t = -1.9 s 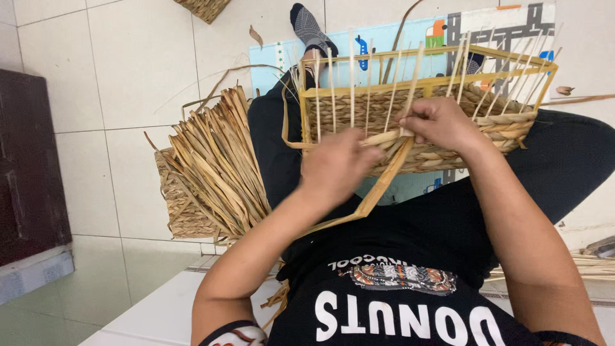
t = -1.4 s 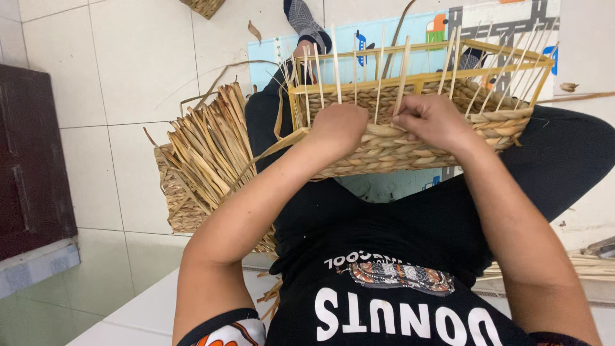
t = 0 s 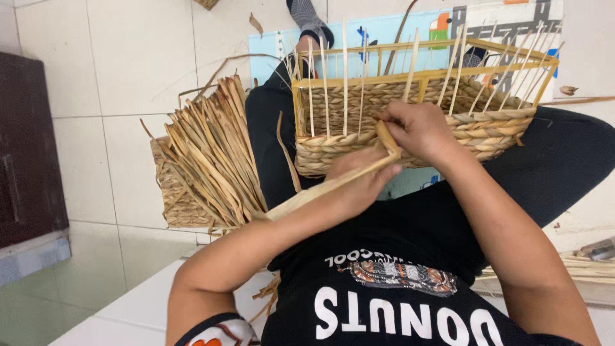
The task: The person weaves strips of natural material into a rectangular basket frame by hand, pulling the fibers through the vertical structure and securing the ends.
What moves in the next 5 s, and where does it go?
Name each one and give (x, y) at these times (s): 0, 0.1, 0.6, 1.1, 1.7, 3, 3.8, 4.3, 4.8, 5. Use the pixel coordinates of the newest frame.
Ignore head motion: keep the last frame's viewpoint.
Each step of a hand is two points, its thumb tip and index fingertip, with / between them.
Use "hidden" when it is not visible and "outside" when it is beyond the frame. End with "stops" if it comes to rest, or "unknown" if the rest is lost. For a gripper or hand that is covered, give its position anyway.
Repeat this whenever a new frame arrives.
long dried fiber strip: (327, 187) (317, 175) (302, 114) (288, 155) hidden (347, 159) (257, 168) (301, 98) (288, 131) (267, 156)
left hand: (390, 159)/(382, 165) (394, 171)/(396, 149) (384, 144)/(373, 94) (359, 141)/(358, 136) (342, 124)/(343, 120) (348, 135)/(346, 119) (340, 139)/(334, 132) (352, 126)/(352, 127) (360, 151)/(356, 146) (331, 137)/(332, 127)
right hand: (385, 125)/(387, 118) (385, 121)/(384, 114) (381, 127)/(381, 122) (385, 118)/(381, 113) (371, 135)/(374, 114) (366, 138)/(361, 131) (348, 148)/(358, 129) (365, 133)/(367, 127) (354, 136)/(358, 135) (357, 133)/(350, 129)

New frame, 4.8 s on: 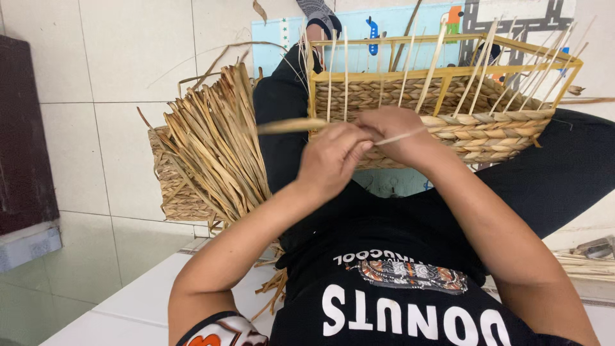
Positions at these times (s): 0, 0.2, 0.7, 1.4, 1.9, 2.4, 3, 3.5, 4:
rectangular woven basket with yellow frame: (437, 106) (436, 105) (434, 105) (437, 107) (435, 109) (431, 108) (405, 103) (394, 103) (383, 108)
long dried fiber strip: (293, 126) (271, 151) hidden hidden (292, 119) (331, 72) (289, 130) (281, 124) (273, 131)
flat tan fiber strip: hidden hidden hidden hidden hidden hidden (194, 151) (192, 139) (131, 102)
left hand: (368, 149)/(364, 143) (338, 134)/(339, 123) (341, 123)/(336, 119) (325, 127)/(327, 120) (339, 126)/(343, 112) (327, 135)/(329, 118) (185, 155)/(184, 154) (201, 152)/(196, 157) (150, 120)/(155, 119)
right hand: (359, 133)/(363, 133) (364, 130)/(358, 126) (368, 118)/(363, 112) (372, 114)/(379, 113) (355, 130)/(356, 125) (349, 130)/(348, 126) (351, 114)/(349, 108) (373, 103)/(378, 96) (358, 105)/(360, 103)

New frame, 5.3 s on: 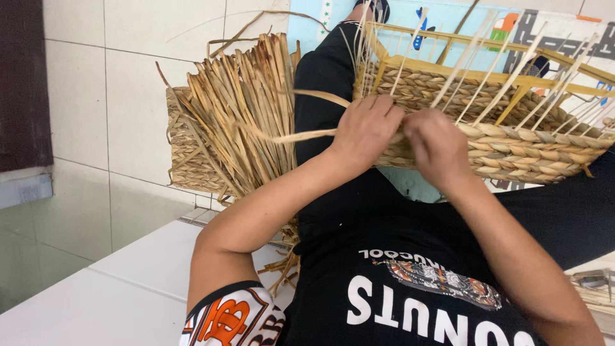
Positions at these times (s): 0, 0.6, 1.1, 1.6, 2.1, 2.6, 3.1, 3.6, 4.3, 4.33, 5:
rectangular woven basket with yellow frame: (482, 111) (490, 116) (499, 120) (501, 116) (505, 114) (499, 111) (503, 117) (507, 114) (496, 116) stops
long dried fiber strip: (322, 95) (307, 101) (333, 110) (305, 114) hidden hidden hidden hidden hidden hidden hidden
flat tan fiber strip: (303, 136) (295, 120) (332, 92) (357, 65) (370, 122) (311, 123) (283, 123) (331, 81) (386, 62) (390, 67) (338, 109)
left hand: (392, 125)/(393, 118) (365, 114)/(367, 112) (303, 93)/(286, 78) (390, 106)/(384, 106) (367, 119)/(360, 113) (360, 143)/(359, 135) (346, 119)/(354, 107) (357, 152)/(358, 125) (369, 97)/(380, 89) (366, 99)/(376, 91) (308, 84)/(306, 72)
right hand: (409, 128)/(409, 127) (406, 115)/(413, 114) (385, 124)/(392, 123) (399, 128)/(400, 124) (393, 119)/(385, 114) (388, 113)/(383, 103) (372, 130)/(376, 115) (374, 114)/(380, 114) (370, 119)/(371, 116) (371, 120)/(370, 116) (377, 126)/(375, 108)

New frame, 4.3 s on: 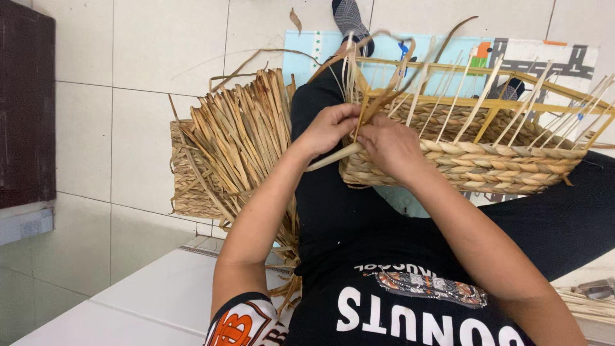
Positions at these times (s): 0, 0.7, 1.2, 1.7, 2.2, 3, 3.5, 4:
rectangular woven basket with yellow frame: (473, 132) (473, 129) (474, 133) (473, 131) (467, 127) (455, 137) (440, 126) (424, 120)
flat tan fiber strip: (375, 91) (330, 131) (317, 133) (278, 145) (367, 71) (409, 115) (396, 112) (362, 130)
left hand: (355, 120)/(364, 113) (301, 109)/(299, 98) (343, 168)/(335, 158) (348, 133)/(341, 129) (386, 164)/(382, 156) (382, 102)/(369, 80) (380, 104)/(360, 78) (463, 151)/(463, 146)
right hand: (360, 140)/(360, 136) (366, 145)/(363, 128) (372, 145)/(360, 129) (360, 136)/(364, 125) (408, 111)/(416, 117) (527, 155)/(532, 152) (499, 152)/(505, 150) (493, 148)/(501, 142)

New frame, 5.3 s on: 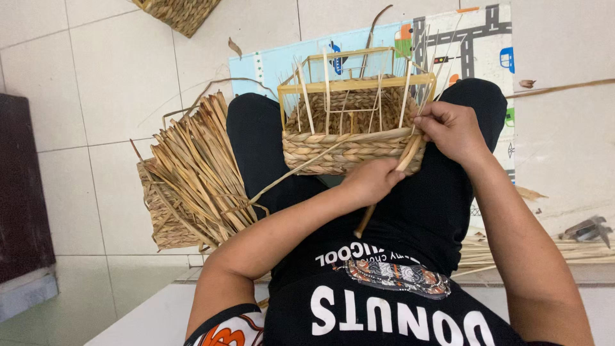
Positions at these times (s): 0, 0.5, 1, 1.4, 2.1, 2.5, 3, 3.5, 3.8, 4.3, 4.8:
flat tan fiber strip: (303, 165) (265, 178) (281, 170) (294, 188) (276, 178) (263, 158) (327, 84) (278, 82) (278, 155) (264, 165) (272, 163)
left hand: (404, 175)/(401, 171) (374, 131)/(362, 129) (385, 121)/(387, 117) (404, 143)/(412, 141) (370, 141)/(371, 132) (358, 133)/(355, 130) (394, 127)/(386, 133) (380, 133)/(386, 114) (349, 138)/(357, 128) (360, 150)/(360, 138) (358, 133)/(359, 120)
right hand: (417, 115)/(413, 113) (402, 119)/(408, 114) (409, 126)/(413, 122) (401, 125)/(406, 119) (402, 119)/(398, 114) (384, 128)/(390, 115) (395, 140)/(395, 131) (388, 131)/(384, 128) (389, 123)/(386, 119) (392, 123)/(389, 116) (394, 124)/(392, 120)

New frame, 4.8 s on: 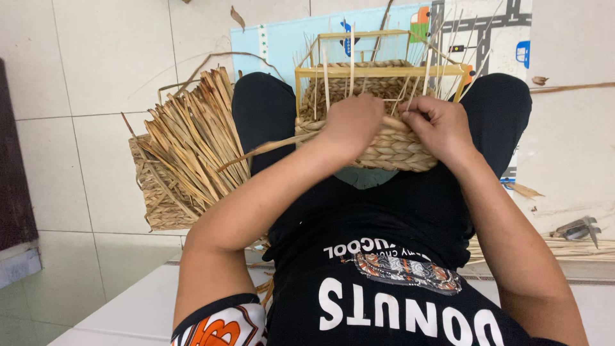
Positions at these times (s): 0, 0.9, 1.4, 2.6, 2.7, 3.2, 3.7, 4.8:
flat tan fiber strip: (278, 147) (294, 143) (298, 147) (275, 96) (306, 67) (450, 146) (452, 134) (426, 98)
left hand: (368, 121)/(370, 108) (393, 119)/(391, 112) (397, 153)/(402, 148) (361, 123)/(360, 115) (370, 139)/(373, 129) (378, 123)/(382, 115) (368, 109)/(367, 105) (351, 138)/(351, 139)
right hand: (406, 114)/(404, 110) (400, 127)/(405, 122) (389, 121)/(394, 116) (373, 127)/(377, 122) (377, 120)/(384, 118) (386, 127)/(398, 110) (378, 117)/(385, 108) (360, 122)/(361, 117)

